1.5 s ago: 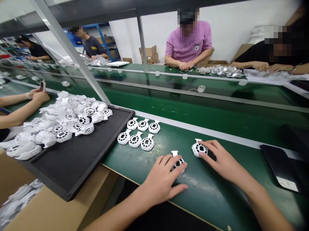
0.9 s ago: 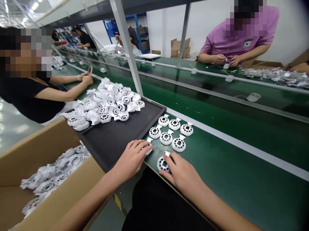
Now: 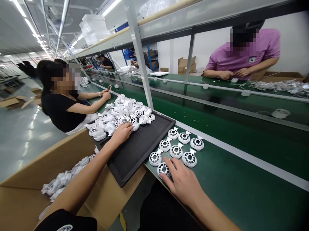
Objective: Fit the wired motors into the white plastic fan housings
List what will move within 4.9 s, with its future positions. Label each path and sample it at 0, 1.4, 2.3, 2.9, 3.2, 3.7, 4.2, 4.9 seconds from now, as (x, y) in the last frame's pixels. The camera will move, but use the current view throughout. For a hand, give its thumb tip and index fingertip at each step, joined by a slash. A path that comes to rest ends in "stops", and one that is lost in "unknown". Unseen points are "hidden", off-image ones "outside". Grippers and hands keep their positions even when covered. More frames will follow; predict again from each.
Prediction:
white plastic fan housing: hidden (233, 190) (221, 179) (221, 180) (222, 182) (221, 174) (184, 135) (185, 137)
white plastic fan housing: hidden (186, 180) (181, 180) (179, 179) stops
white plastic fan housing: hidden hidden hidden hidden (120, 130) (139, 136) (174, 130) (173, 133)
left hand: (132, 131)/(134, 131) (191, 191)/(196, 182) (185, 191)/(189, 176) (126, 131)/(120, 121) (124, 135)/(120, 127) (142, 141)/(142, 129) (178, 137)/(176, 127) (157, 122)/(155, 116)
right hand: (163, 173)/(164, 160) (228, 193)/(232, 175) (218, 183)/(216, 166) (219, 187)/(217, 168) (217, 186)/(216, 167) (216, 174)/(216, 160) (178, 137)/(185, 132) (189, 138)/(194, 130)

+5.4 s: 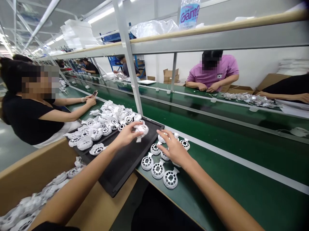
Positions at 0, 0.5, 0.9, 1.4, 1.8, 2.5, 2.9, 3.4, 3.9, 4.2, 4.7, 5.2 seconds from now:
white plastic fan housing: (97, 149) (97, 149) (97, 149) (97, 149) (97, 149) (97, 149) (105, 151) (190, 182) (210, 179) stops
white plastic fan housing: (141, 130) (200, 190) (213, 205) (147, 162) stops
white plastic fan housing: hidden (218, 180) (253, 212) (166, 171) (159, 170) stops
white plastic fan housing: hidden hidden hidden hidden hidden hidden hidden (87, 144) (107, 147) (105, 147) (167, 174) (159, 154)
white plastic fan housing: hidden hidden hidden hidden hidden hidden hidden hidden hidden hidden (173, 180) (185, 143)
left hand: (143, 132)/(144, 125) (205, 204)/(200, 174) (210, 221)/(224, 209) (149, 170)/(150, 156) (150, 171)/(153, 157) (149, 172)/(151, 153) (107, 153)/(107, 144) (94, 147)/(92, 142) (110, 154)/(108, 151) (105, 147)/(102, 151) (166, 183)/(165, 168) (161, 159)/(156, 139)
right hand: (159, 145)/(157, 131) (223, 194)/(221, 171) (250, 217)/(250, 197) (162, 177)/(166, 163) (155, 173)/(160, 163) (157, 173)/(163, 159) (161, 178)/(160, 164) (183, 189)/(188, 172) (200, 181)/(207, 166) (165, 193)/(161, 182) (170, 190)/(175, 166) (183, 143)/(187, 137)

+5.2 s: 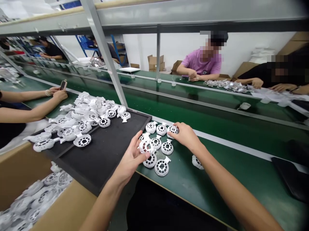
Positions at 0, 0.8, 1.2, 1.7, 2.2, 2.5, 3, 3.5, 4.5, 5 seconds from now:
white plastic fan housing: (197, 162) (197, 162) (196, 156) (158, 140) (156, 141) (154, 141) (156, 141) stops
white plastic fan housing: (146, 146) (144, 137) (145, 139) stops
white plastic fan housing: (83, 141) (83, 141) (83, 141) (83, 141) (85, 139) (99, 137) (156, 152) (168, 144) stops
white plastic fan housing: hidden hidden hidden hidden hidden hidden hidden (106, 121) (164, 165) (165, 165)
left hand: (149, 150)/(143, 130) (144, 140)/(149, 130) (144, 143)/(149, 134) (130, 131)/(133, 124) (94, 141)/(93, 133) (104, 141)/(102, 131) (144, 169)/(142, 145) (110, 123)/(109, 117) (162, 174)/(174, 160) (165, 173)/(172, 161)
right hand: (171, 131)/(174, 125) (190, 152)/(192, 141) (194, 159)/(194, 151) (156, 144)/(156, 134) (153, 143)/(153, 136) (149, 146)/(148, 138) (154, 160)/(159, 145) (166, 147)/(170, 141) (174, 145)/(173, 141) (175, 145)/(173, 142)

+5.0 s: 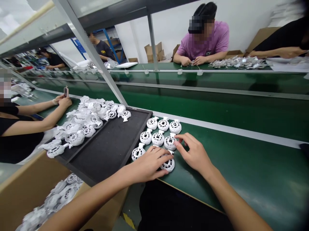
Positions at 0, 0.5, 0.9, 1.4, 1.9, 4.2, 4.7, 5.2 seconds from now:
white plastic fan housing: hidden (115, 111) (109, 114) (117, 145) (118, 147) hidden hidden hidden
white plastic fan housing: hidden hidden hidden hidden hidden (206, 144) (196, 123) (162, 123)
left hand: (168, 173)/(175, 159) (119, 116)/(115, 108) (114, 118)/(112, 112) (105, 144)/(111, 132) unknown
right hand: (176, 143)/(174, 140) (179, 141)/(177, 139) (178, 143)/(176, 141) (170, 145)/(169, 140) (93, 107)/(100, 103) (201, 147)/(205, 133) (190, 124)/(197, 116) (159, 124)/(161, 116)

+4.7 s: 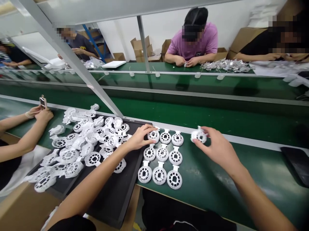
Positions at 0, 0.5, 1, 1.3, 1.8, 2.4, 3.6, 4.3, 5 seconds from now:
white plastic fan housing: (198, 136) (165, 136) stops
white plastic fan housing: hidden hidden hidden (118, 141) (159, 155) (201, 147) (176, 157) stops
white plastic fan housing: hidden hidden hidden hidden hidden (117, 141) (151, 153) stops
white plastic fan housing: hidden hidden hidden hidden hidden hidden (109, 161) (109, 162) (269, 170)
wired fan motor: hidden hidden hidden hidden hidden (236, 115) (236, 115) (236, 115) (218, 119)
left hand: (156, 142)/(158, 130) (157, 143)/(157, 131) (150, 142)/(150, 130) (126, 147)/(128, 148) (159, 169)/(161, 162) (116, 145)/(117, 137) (157, 150)/(146, 150) (111, 165)/(112, 153) (221, 123)/(220, 116)
right hand: (194, 140)/(199, 130) (162, 139)/(164, 130) (163, 141)/(165, 129) (167, 143)/(167, 133) (159, 161)/(156, 145) (197, 148)/(198, 140) (176, 153)/(175, 144) (183, 157)/(180, 148) (265, 178)/(273, 164)

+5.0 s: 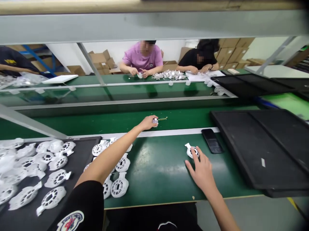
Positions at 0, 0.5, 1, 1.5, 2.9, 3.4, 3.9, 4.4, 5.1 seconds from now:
white plastic fan housing: (193, 152) (197, 150) (197, 150) (197, 150) (197, 150) (175, 166) stops
wired fan motor: (154, 121) (175, 168) (173, 169) (173, 164) stops
left hand: (159, 124)/(159, 118) (176, 176)/(169, 153) (175, 181)/(173, 166) (177, 175)/(172, 164) (178, 175)/(172, 155) (174, 174)/(169, 153) (173, 175)/(169, 153) (173, 175)/(169, 153) (172, 165)/(172, 160)
right hand: (190, 159)/(192, 147) (178, 164)/(173, 157) (174, 162)/(178, 169) (175, 161)/(175, 161) (195, 157)/(192, 145) (177, 171)/(174, 156) (176, 172)/(172, 160) (175, 172)/(172, 159) (173, 175)/(171, 162)

